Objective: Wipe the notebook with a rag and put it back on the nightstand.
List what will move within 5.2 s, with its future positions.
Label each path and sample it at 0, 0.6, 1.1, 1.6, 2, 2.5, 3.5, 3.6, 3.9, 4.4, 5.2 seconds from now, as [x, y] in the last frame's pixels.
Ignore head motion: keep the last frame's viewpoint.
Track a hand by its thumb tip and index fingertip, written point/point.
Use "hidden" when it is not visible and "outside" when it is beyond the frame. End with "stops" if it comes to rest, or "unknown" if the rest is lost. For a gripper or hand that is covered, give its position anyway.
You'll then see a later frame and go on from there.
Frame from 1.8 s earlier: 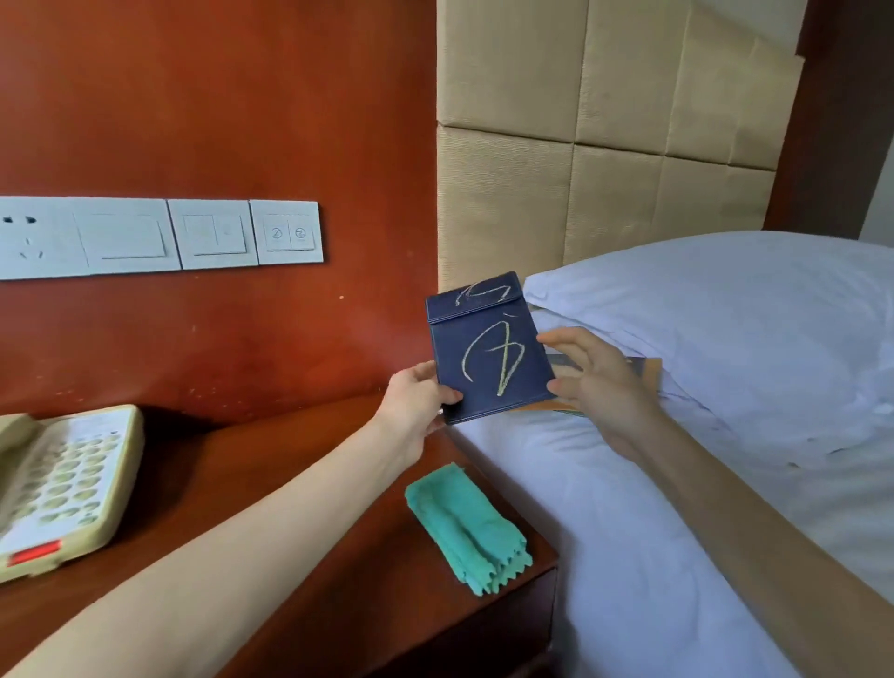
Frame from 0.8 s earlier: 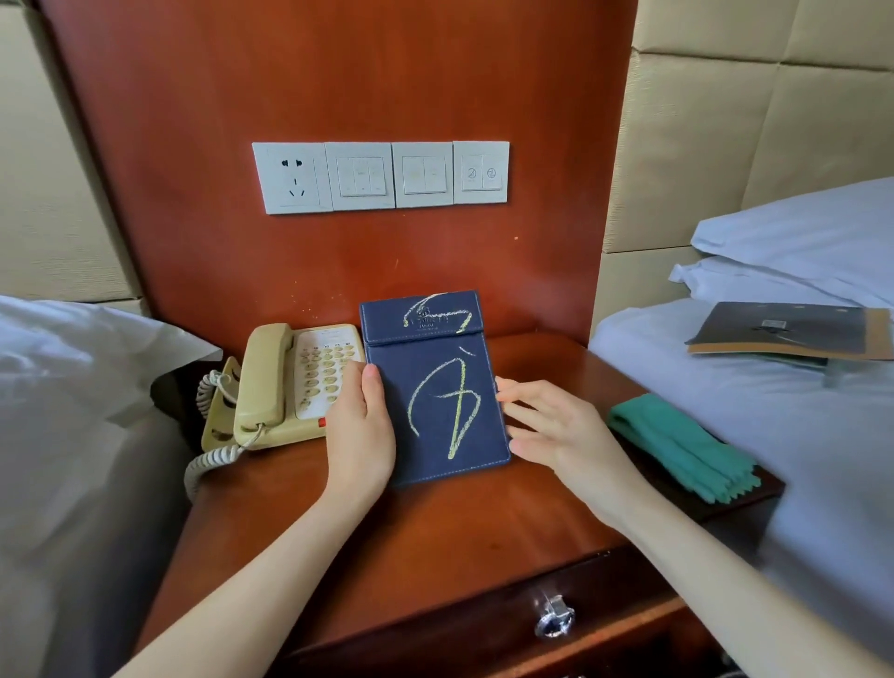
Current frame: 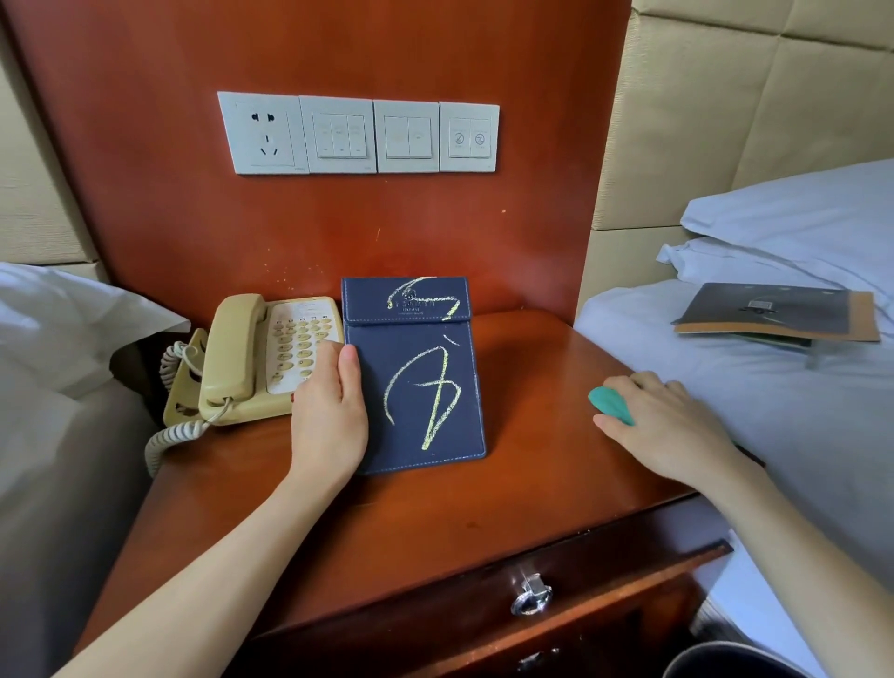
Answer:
navy blue notebook: [412, 373] [403, 360] [385, 424] [396, 453] [397, 462] [399, 472] [401, 469] [400, 470] [397, 469] [364, 410] [388, 379]
green rag: [622, 407] [552, 345] [432, 309] [440, 378] [500, 426] [434, 384] [421, 392] [425, 395] [441, 393] [485, 467] [497, 407]
left hand: [344, 347]/[352, 379] [334, 327]/[345, 360] [343, 344]/[333, 383] [367, 381]/[358, 416] [373, 387]/[364, 419] [376, 395]/[365, 428] [376, 396]/[372, 424] [377, 397]/[368, 425] [380, 398]/[364, 427] [320, 355]/[335, 381] [312, 358]/[341, 364]
right hand: [597, 409]/[604, 379] [533, 316]/[518, 291] [425, 311]/[400, 300] [447, 374]/[414, 382] [510, 417]/[479, 433] [437, 380]/[407, 378] [442, 384]/[396, 377] [448, 388]/[402, 380] [460, 395]/[423, 370] [504, 466]/[458, 468] [463, 372]/[445, 377]

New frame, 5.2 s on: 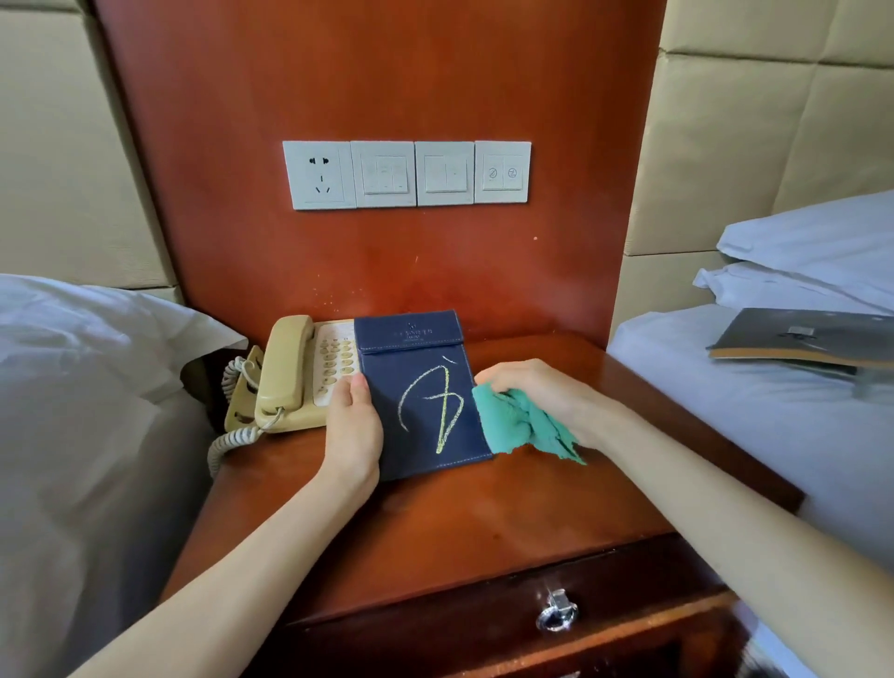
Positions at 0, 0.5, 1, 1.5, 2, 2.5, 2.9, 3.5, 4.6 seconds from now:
navy blue notebook: [422, 394] [468, 392] [519, 440] [503, 448] [498, 451] [506, 452] [503, 453] stops
green rag: [522, 422] [540, 395] [553, 386] [513, 384] [477, 415] [517, 435] [494, 438] [480, 408] [547, 473]
left hand: [354, 373]/[379, 379] [381, 335]/[419, 351] [453, 509]/[443, 360] [454, 450]/[425, 411] [461, 507]/[431, 404] [459, 506]/[437, 407] stops
right hand: [492, 390]/[475, 394] [509, 369]/[495, 360] [513, 379]/[496, 389] [498, 355]/[490, 354] [476, 415]/[457, 395] [512, 444]/[493, 427] [494, 451]/[471, 428] [489, 411]/[467, 391] [546, 471]/[508, 474]

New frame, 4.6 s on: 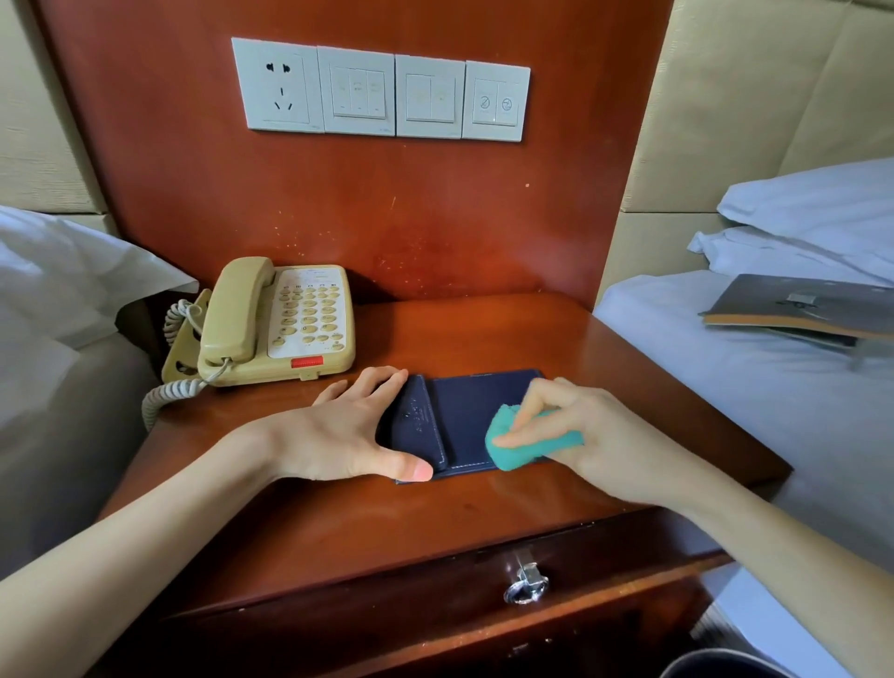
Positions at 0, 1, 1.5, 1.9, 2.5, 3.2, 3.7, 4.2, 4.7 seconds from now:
green rag: [527, 440] [472, 373] [498, 461] [528, 449] [568, 432] [541, 366] [602, 447] [484, 462] [525, 434]
left hand: [428, 474]/[409, 369] [430, 470]/[408, 368] [429, 472]/[408, 368] [427, 473]/[408, 368] [414, 474]/[399, 368] [416, 476]/[399, 367] [416, 475]/[400, 366] [418, 477]/[398, 368] [369, 476]/[427, 417]
right hand: [525, 438]/[484, 440] [491, 372]/[449, 362] [516, 460]/[465, 468] unknown

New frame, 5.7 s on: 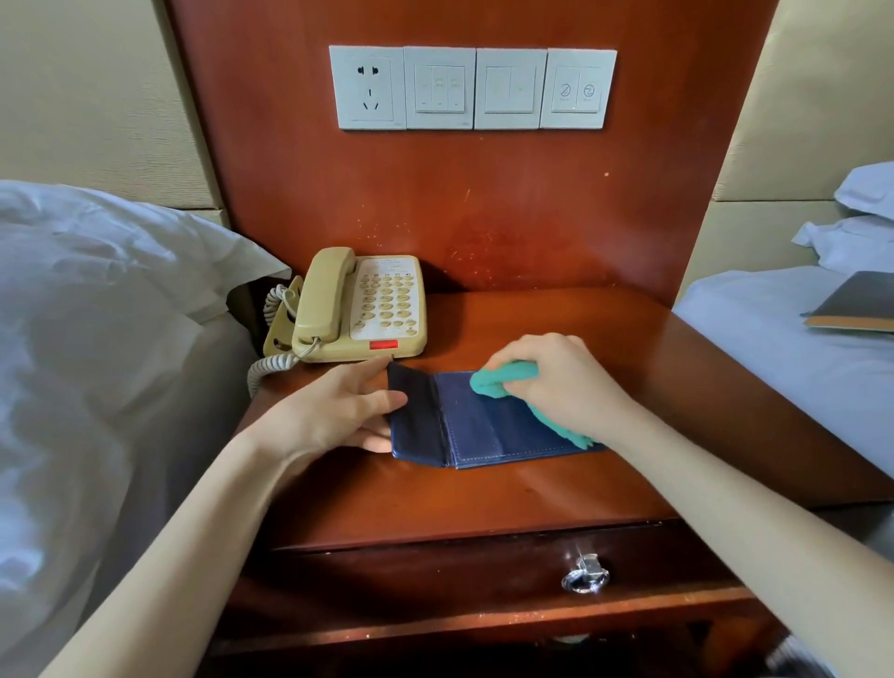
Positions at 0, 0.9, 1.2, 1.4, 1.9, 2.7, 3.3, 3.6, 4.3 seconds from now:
navy blue notebook: [514, 415] [506, 413] [512, 413] [516, 412] [524, 410] [539, 412] [537, 422] [526, 423] [527, 431]
green rag: [520, 387] [523, 421] [472, 372] [481, 438] [428, 447] [592, 383] [603, 375] [589, 368] [612, 341]
left hand: [403, 397]/[407, 360] [401, 404]/[421, 385] [401, 404]/[418, 386] [401, 402]/[415, 381] [401, 400]/[396, 369] [462, 358]/[442, 332] [504, 402]/[462, 392] [529, 404]/[486, 377] [520, 373]/[517, 382]
right hand: [508, 372]/[483, 366] [522, 419]/[488, 425] [484, 373]/[446, 363] [493, 440]/[445, 447] [420, 458]/[384, 445] [580, 360]/[563, 344] [593, 350]/[583, 331] [591, 361]/[583, 338] [621, 327]/[614, 303]

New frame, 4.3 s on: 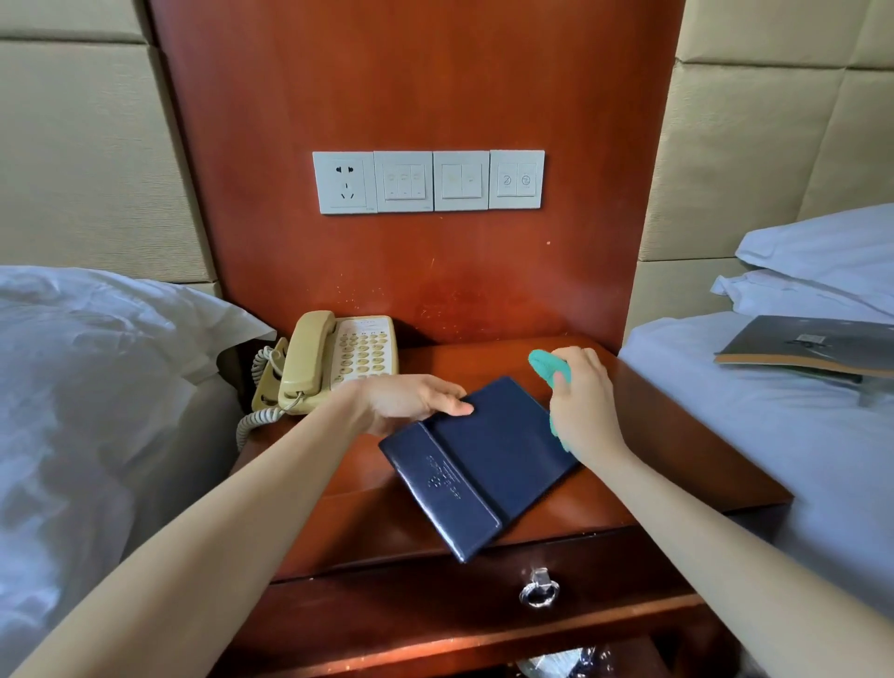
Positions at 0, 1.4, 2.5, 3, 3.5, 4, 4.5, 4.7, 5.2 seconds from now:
navy blue notebook: [483, 463] [447, 389] [433, 405] [446, 368] [461, 327] [453, 337] [477, 372] [470, 374] [463, 377]
green rag: [553, 383] [532, 384] [501, 375] [517, 390] [536, 408] [539, 422] [525, 293] [509, 307] [497, 440]
left hand: [476, 413]/[474, 421] [445, 350]/[433, 330] [446, 344]/[439, 355] unknown
right hand: [559, 370]/[553, 350] [502, 334]/[499, 318] [508, 386]/[475, 362] unknown

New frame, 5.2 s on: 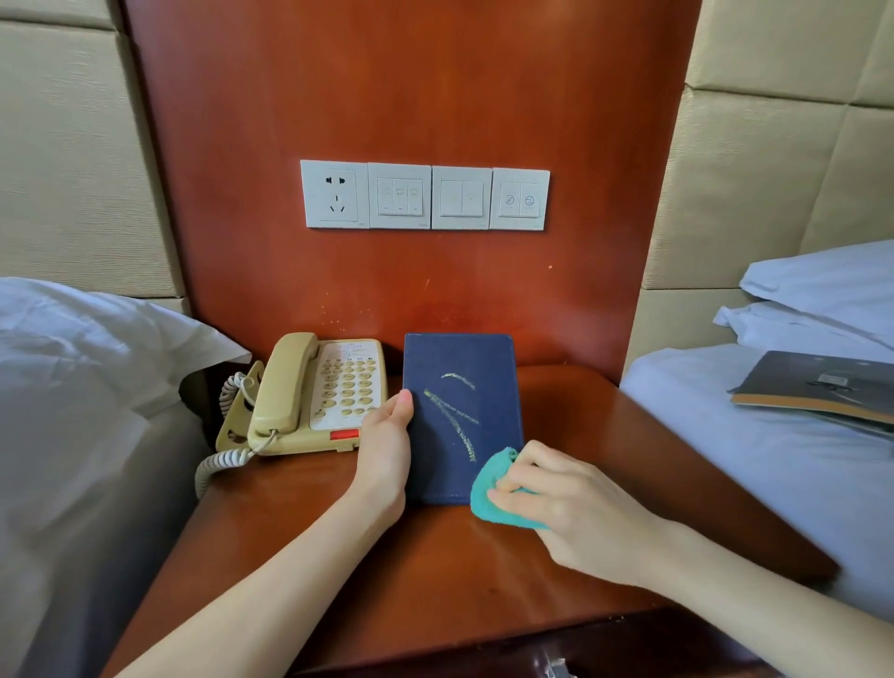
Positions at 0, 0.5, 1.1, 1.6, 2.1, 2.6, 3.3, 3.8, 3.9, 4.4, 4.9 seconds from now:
navy blue notebook: [462, 417] [470, 425] [471, 430] [466, 441] [477, 428] [462, 434] [464, 434] [472, 426] [471, 426] [449, 417] [471, 424]
green rag: [503, 495] [483, 362] [488, 401] [460, 426] [473, 405] [433, 378] [475, 520] [516, 383] [508, 347] [497, 424] [522, 430]
left hand: [408, 391]/[435, 393] [410, 398]/[444, 401] [414, 400]/[446, 412] [406, 402]/[430, 416] [419, 395]/[451, 403] [404, 395]/[429, 416] [405, 402]/[432, 408] [406, 389]/[433, 404] [407, 388]/[431, 409] [383, 384]/[410, 398] [405, 385]/[431, 409]
right hand: [529, 519]/[495, 504] [506, 387]/[479, 357] [516, 411]/[473, 396] [483, 440]/[435, 410] [502, 421]/[455, 408] [447, 397]/[416, 365] [486, 529]/[436, 519] [520, 396]/[498, 365] [509, 356]/[497, 328] [497, 451]/[488, 395] [510, 431]/[510, 407]

